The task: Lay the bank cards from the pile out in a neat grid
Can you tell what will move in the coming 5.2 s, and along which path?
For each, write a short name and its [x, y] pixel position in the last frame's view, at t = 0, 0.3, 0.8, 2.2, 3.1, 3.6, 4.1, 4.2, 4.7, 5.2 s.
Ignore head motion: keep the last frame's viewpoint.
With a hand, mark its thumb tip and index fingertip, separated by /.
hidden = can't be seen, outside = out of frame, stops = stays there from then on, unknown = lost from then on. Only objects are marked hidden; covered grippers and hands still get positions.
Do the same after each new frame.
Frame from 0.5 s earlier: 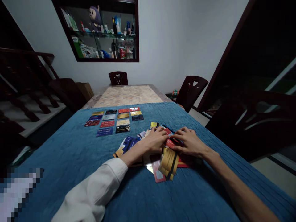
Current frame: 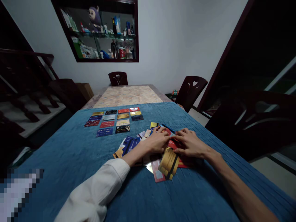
red bank card: [173, 144] [174, 143] [174, 141] [180, 131] [173, 132] [170, 130] [169, 129] [169, 129] [165, 131] [147, 126]
left hand: [166, 146]/[169, 142] [170, 145]/[170, 144] [169, 139]/[170, 141] [167, 134]/[171, 131] [164, 133]/[169, 132] [161, 130]/[164, 130] [160, 132]/[163, 123] [160, 132]/[164, 123] [156, 134]/[161, 125] [142, 133]/[146, 122]
right hand: [174, 150]/[171, 141] [177, 149]/[173, 141] [178, 141]/[175, 141] [182, 129]/[178, 127] [175, 134]/[173, 128] [172, 135]/[172, 127] [175, 133]/[173, 125] [174, 134]/[173, 125] [169, 136]/[168, 126] [155, 131]/[152, 122]

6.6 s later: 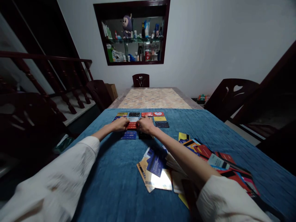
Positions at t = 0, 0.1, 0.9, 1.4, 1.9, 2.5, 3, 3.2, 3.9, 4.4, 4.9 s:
gold bank card: [192, 194] [192, 194] [192, 194] [192, 194] [192, 194] [192, 194] [192, 194] [216, 193] [215, 187] [216, 179] [205, 160]
left hand: [125, 129]/[127, 127] [125, 129]/[127, 128] [124, 129]/[126, 129] [124, 128]/[126, 129] [133, 124]/[132, 126] [162, 133]/[163, 138] [205, 177]/[197, 170] [234, 218]/[213, 189] [217, 204]/[213, 186] [217, 190]/[209, 184] [197, 163]/[206, 163]
right hand: [138, 128]/[137, 127] [137, 129]/[137, 127] [136, 129]/[135, 128] [138, 128]/[137, 126] [158, 125]/[157, 126] [200, 143]/[199, 143] [221, 161]/[215, 160] [218, 165]/[215, 164] [222, 180]/[217, 176] [226, 190]/[219, 179] [222, 166]/[217, 165]

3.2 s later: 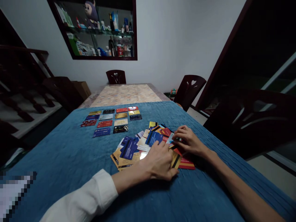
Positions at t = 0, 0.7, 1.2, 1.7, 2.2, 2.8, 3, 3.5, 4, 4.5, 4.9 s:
gold bank card: [174, 161] [173, 158] [174, 152] [168, 141] [167, 139] [167, 138] [166, 136] [166, 136] [166, 136] [158, 131] [143, 122]
left hand: [179, 172]/[169, 158] [171, 167]/[170, 157] [171, 158]/[168, 156] [160, 143]/[166, 141] [157, 140]/[164, 138] [156, 137]/[162, 136] [155, 135]/[161, 134] [155, 137]/[161, 132] [157, 140]/[161, 130] [150, 133]/[153, 126] [135, 127]/[138, 120]
right hand: [173, 141]/[172, 141] [174, 150]/[171, 148] [176, 156]/[172, 150] [175, 141]/[172, 141] [176, 140]/[170, 134] [175, 142]/[169, 132] [174, 140]/[169, 130] [174, 138]/[168, 130] [173, 139]/[169, 130] [164, 134]/[161, 125] [149, 126]/[145, 118]

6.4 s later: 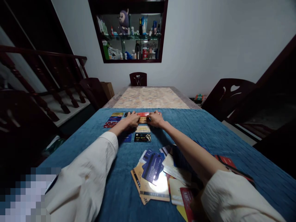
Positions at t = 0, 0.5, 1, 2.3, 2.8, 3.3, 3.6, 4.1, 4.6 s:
silver-blue bank card: hidden hidden hidden [223, 174] [223, 174] [224, 168] [224, 165] [227, 164] [230, 166]
right hand: [148, 122]/[147, 120] [147, 122]/[146, 121] [148, 122]/[146, 121] [201, 145]/[198, 145] [218, 160]/[210, 155] [214, 157]/[209, 153] [218, 152]/[215, 152] [221, 152]/[217, 151] [223, 152]/[217, 156]

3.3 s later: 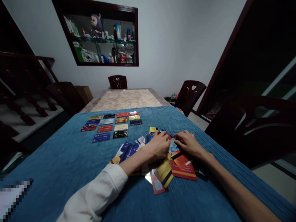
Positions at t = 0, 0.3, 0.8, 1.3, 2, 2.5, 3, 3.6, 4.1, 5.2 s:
silver-blue bank card: [173, 143] [173, 141] [173, 139] [174, 140] [170, 138] [169, 137] [168, 136] [167, 136] [166, 136] [141, 132]
left hand: [166, 151]/[168, 145] [167, 149]/[168, 142] [169, 147]/[167, 138] [168, 145]/[165, 143] [162, 135]/[165, 137] [161, 136]/[165, 136] [159, 136]/[164, 135] [158, 135]/[163, 134] [158, 138]/[161, 132] [138, 136]/[141, 128]
right hand: [174, 140]/[172, 138] [176, 135]/[176, 136] [176, 134]/[175, 135] [176, 134]/[175, 138] [176, 138]/[173, 137] [175, 138]/[170, 133] [172, 138]/[168, 131] [172, 138]/[169, 131] [172, 139]/[169, 131] [153, 134]/[149, 126]

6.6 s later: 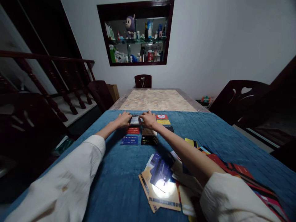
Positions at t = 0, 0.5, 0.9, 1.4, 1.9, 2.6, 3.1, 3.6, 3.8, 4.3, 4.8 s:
silver-blue bank card: [135, 120] [133, 121] [134, 122] [136, 122] [140, 125] stops
blue bank card with black stripe: [194, 164] [194, 164] [194, 164] [194, 164] [194, 164] [194, 164] [197, 164] [194, 161] [194, 161] [194, 158] [190, 151]
left hand: [129, 125]/[132, 120] [128, 126]/[129, 123] [127, 126]/[129, 124] [126, 125]/[130, 123] [137, 120]/[139, 121] [181, 149]/[177, 147] [202, 176]/[189, 160] [195, 174]/[187, 163] [191, 171]/[186, 164] [187, 159]/[183, 160] [177, 149]/[181, 151]
right hand: [141, 122]/[139, 121] [139, 124]/[137, 123] [140, 125]/[138, 124] [140, 124]/[140, 123] [155, 122]/[153, 122] [188, 145]/[181, 144] [200, 159]/[188, 153] [199, 163]/[195, 159] [200, 165]/[192, 157] [199, 154]/[192, 151] [200, 153]/[192, 147]

